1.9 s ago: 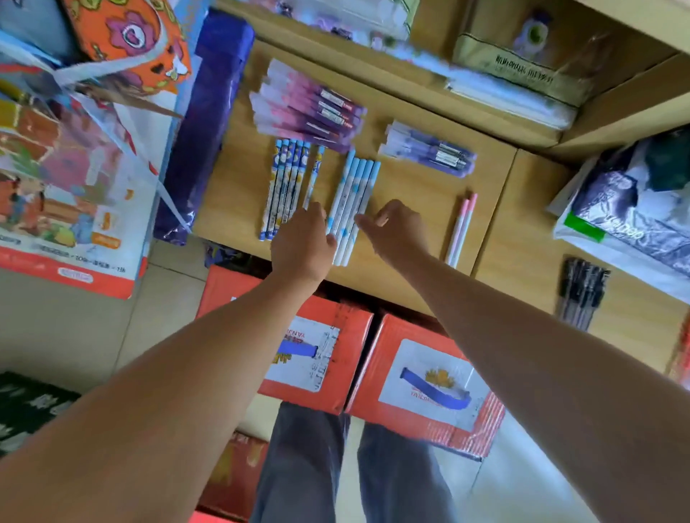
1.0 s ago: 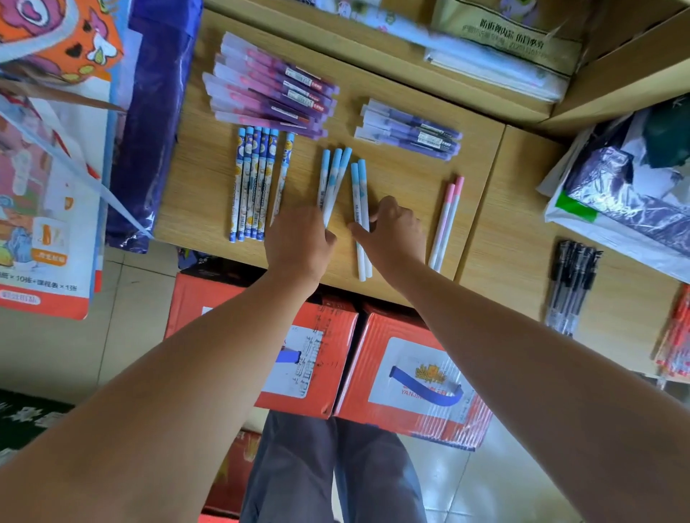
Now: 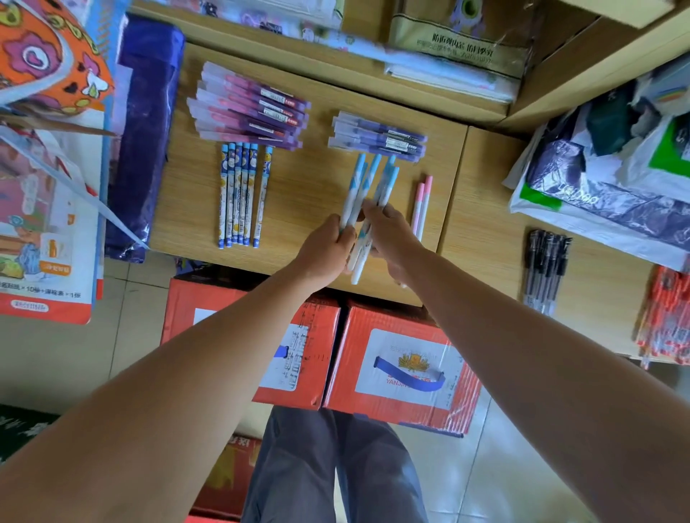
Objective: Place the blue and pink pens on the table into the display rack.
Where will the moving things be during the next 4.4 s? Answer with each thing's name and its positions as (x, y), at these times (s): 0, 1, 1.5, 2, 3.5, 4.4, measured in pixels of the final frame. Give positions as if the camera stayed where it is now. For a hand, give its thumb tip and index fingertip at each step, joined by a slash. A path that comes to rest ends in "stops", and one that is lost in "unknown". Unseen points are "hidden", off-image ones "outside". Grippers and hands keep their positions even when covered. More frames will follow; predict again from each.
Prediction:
light blue capped pens: (364, 207) (368, 215) (369, 219) (461, 262) outside outside
white pens with pink caps: (419, 212) (419, 212) (427, 231) (526, 295) outside outside
left hand: (352, 225)/(352, 234) (362, 236)/(356, 247) (364, 240)/(355, 252) (445, 291)/(420, 291) outside outside
right hand: (364, 201)/(356, 217) (407, 241)/(428, 240) (418, 240)/(421, 243) (484, 290)/(490, 291) outside outside

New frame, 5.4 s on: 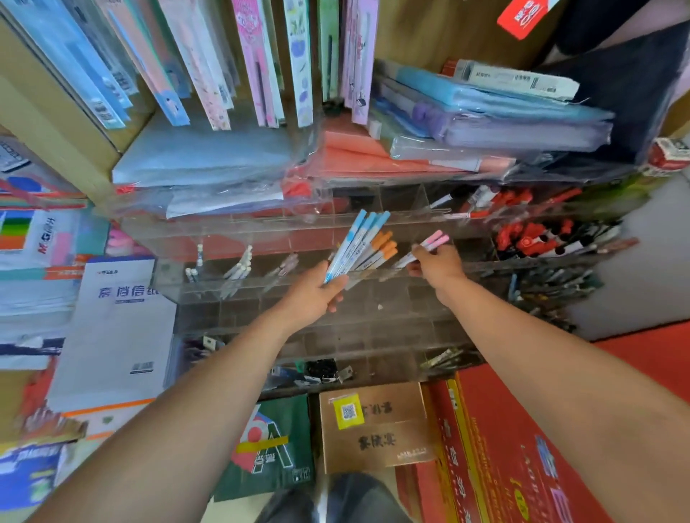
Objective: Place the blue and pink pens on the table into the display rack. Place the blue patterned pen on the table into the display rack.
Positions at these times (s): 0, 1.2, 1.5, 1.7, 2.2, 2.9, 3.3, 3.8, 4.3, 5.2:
light blue capped pens: (354, 248) (491, 255) (494, 234) (468, 240) (455, 250) (441, 275) hidden hidden hidden hidden
left hand: (346, 274)/(346, 265) (415, 286)/(408, 274) (400, 276)/(411, 252) (397, 275)/(410, 255) (396, 275)/(408, 258) (282, 328)/(285, 336) outside outside outside outside
right hand: (415, 246)/(412, 252) (477, 242)/(477, 253) (477, 224)/(482, 232) (456, 236)/(460, 242) (447, 262)/(454, 257) (311, 315)/(311, 330) (77, 446)/(88, 440) outside outside outside

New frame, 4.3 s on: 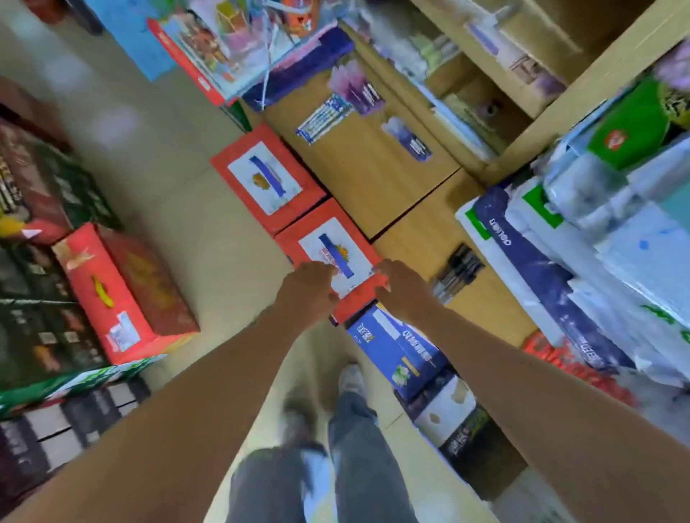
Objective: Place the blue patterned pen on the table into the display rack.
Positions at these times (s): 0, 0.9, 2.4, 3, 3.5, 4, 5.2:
blue patterned pens: (320, 116) (320, 116) (315, 111) (311, 111) (325, 108) (397, 137) outside
blue patterned pens: (328, 122) (328, 122) (334, 135) (336, 146) (343, 142) (400, 166) outside
left hand: (333, 288)/(333, 262) (308, 118)/(306, 113) (307, 125)/(296, 122) (305, 121)/(294, 128) (314, 116)/(310, 123) (382, 136)/(371, 148) outside
right hand: (378, 285)/(375, 268) (339, 128)/(341, 137) (328, 138)/(345, 137) (332, 146)/(341, 148) (340, 138)/(337, 144) (395, 164)/(387, 173) outside

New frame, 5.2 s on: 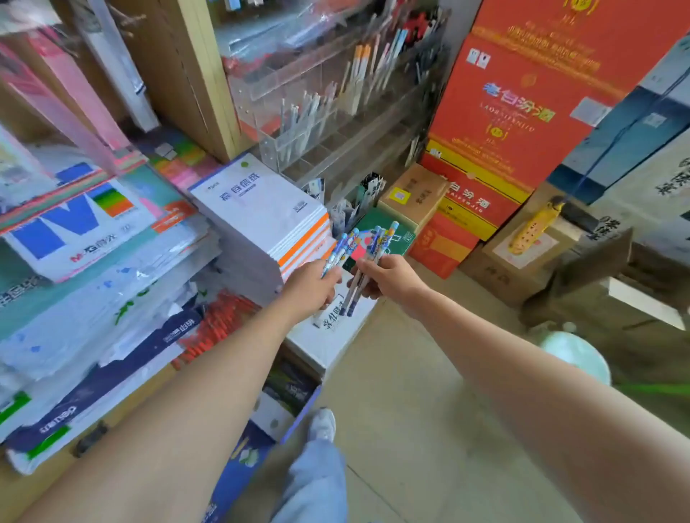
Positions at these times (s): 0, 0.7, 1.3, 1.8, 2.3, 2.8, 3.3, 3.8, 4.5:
blue patterned pens: (339, 254) (402, 104) (339, 119) (299, 140) (298, 147) (325, 128) (314, 135) (308, 146) (310, 147)
blue patterned pens: (367, 270) (426, 117) (369, 97) (316, 128) (309, 146) (327, 124) (316, 130) (310, 142) (311, 143)
left hand: (336, 266)/(335, 281) (390, 127)/(395, 140) (332, 144)/(340, 153) (296, 168)/(307, 171) (296, 171)/(304, 179) (326, 153)/(332, 157) (314, 179)/(295, 172) (312, 181)/(294, 172) (314, 180)/(299, 174)
right hand: (359, 261)/(357, 279) (411, 122)/(411, 141) (353, 114)/(358, 124) (304, 145)/(316, 157) (304, 162)/(309, 163) (313, 144)/(320, 147) (308, 138)/(312, 142) (312, 152)/(311, 141) (315, 150)/(310, 147)

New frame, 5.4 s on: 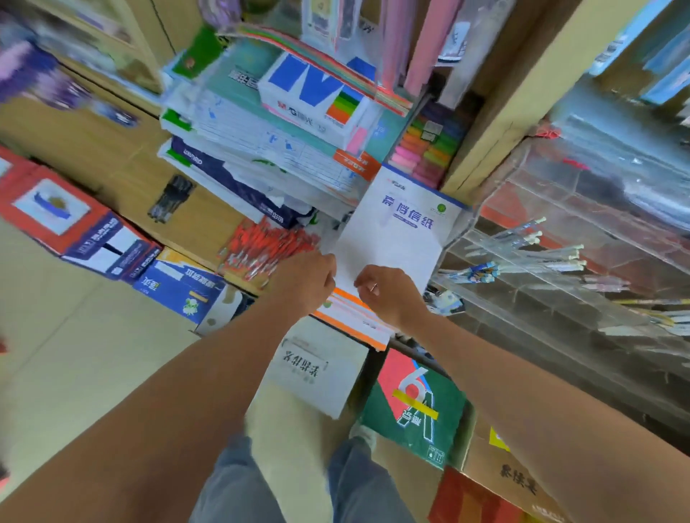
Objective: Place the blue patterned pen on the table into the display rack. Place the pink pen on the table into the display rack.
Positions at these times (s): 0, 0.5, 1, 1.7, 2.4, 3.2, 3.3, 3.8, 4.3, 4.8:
translucent pink pens: (59, 86) (59, 86) (59, 86) (59, 86) (58, 80) (58, 98) (64, 101) (69, 108) (67, 105) (61, 107)
translucent pink pens: (49, 98) (49, 98) (49, 98) (49, 98) (49, 98) (37, 104) (36, 104) (40, 110) (31, 108) (11, 96)
left hand: (330, 269)/(331, 273) (63, 249)/(77, 237) (14, 184)/(25, 174) (23, 141)/(39, 131) (35, 97)/(39, 109) (39, 104)/(34, 100) (41, 106)/(32, 100) (46, 108)/(35, 108) (27, 100)/(31, 109) (16, 91)/(18, 97)
right hand: (363, 287)/(358, 285) (114, 238)/(113, 238) (52, 178)/(63, 176) (60, 148)/(73, 140) (61, 88)/(73, 78) (45, 108)/(70, 106) (54, 110)/(75, 107) (62, 110)/(75, 113) (63, 108)/(72, 112) (56, 108)/(56, 113)

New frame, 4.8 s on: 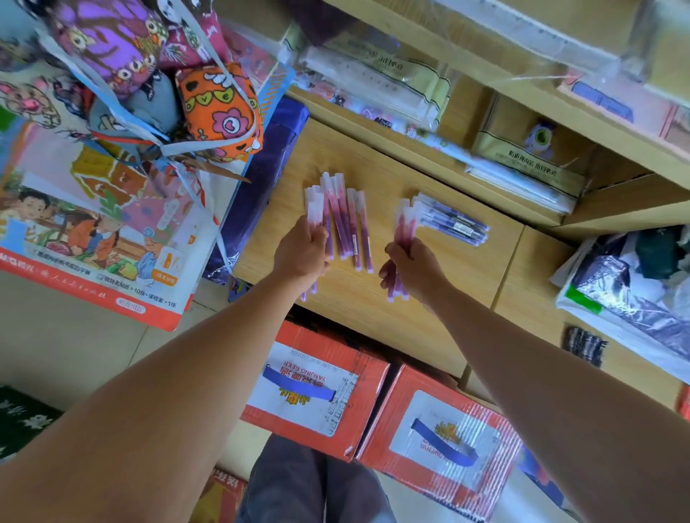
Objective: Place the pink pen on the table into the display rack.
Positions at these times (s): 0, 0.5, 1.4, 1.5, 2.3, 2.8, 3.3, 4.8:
translucent pink pens: (403, 246) (536, 328) outside outside outside outside outside outside
translucent pink pens: (313, 237) (421, 290) outside outside outside outside outside outside
left hand: (319, 225)/(323, 236) (440, 288)/(449, 302) outside outside outside outside outside outside
right hand: (390, 247)/(388, 254) (519, 324)/(508, 338) outside outside outside outside outside outside

